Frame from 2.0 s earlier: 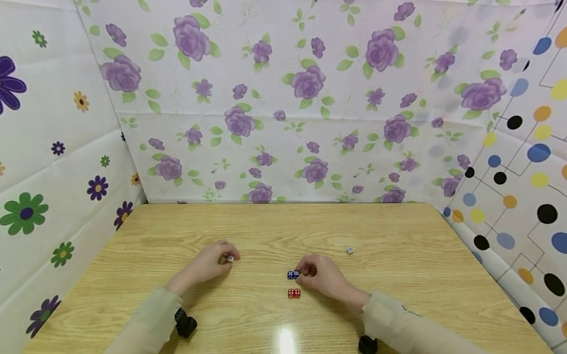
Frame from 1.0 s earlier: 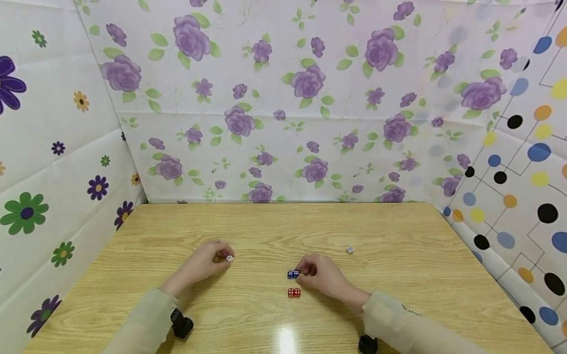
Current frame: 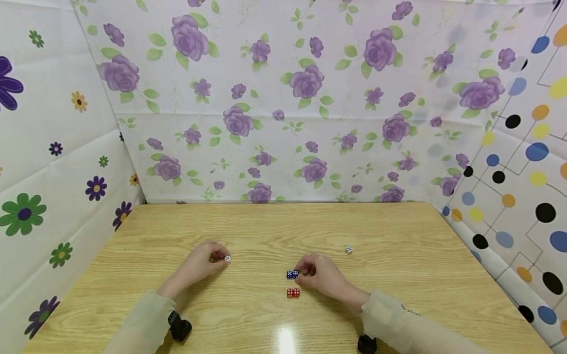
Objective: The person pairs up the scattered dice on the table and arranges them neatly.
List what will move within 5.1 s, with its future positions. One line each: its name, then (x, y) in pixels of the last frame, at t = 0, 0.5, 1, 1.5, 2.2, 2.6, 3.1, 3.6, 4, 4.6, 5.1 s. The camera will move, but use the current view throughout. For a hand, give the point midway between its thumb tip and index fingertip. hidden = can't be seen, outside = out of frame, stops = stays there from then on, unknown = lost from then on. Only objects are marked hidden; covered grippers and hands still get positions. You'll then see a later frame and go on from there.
small white die: (228, 259) (230, 258) (239, 258) (255, 258) (278, 259) (285, 260) (289, 262) stops
right hand: (293, 274) (292, 274) (292, 274) (293, 274) (292, 274) (292, 273) (292, 274) (292, 274) (292, 273) (293, 272) (328, 243)

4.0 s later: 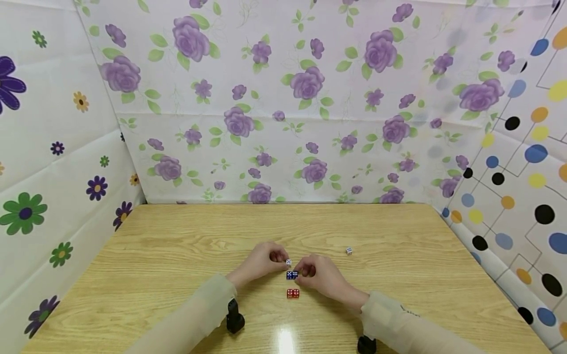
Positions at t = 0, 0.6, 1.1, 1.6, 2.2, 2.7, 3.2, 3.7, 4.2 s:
small white die: (349, 251) (349, 251) (349, 251) (349, 251) (349, 251) (347, 252) (328, 255) (308, 260) (300, 261)
right hand: (292, 274) (293, 273) (327, 243) (343, 242) (345, 247) (343, 249) (324, 253) (304, 258) (297, 260)

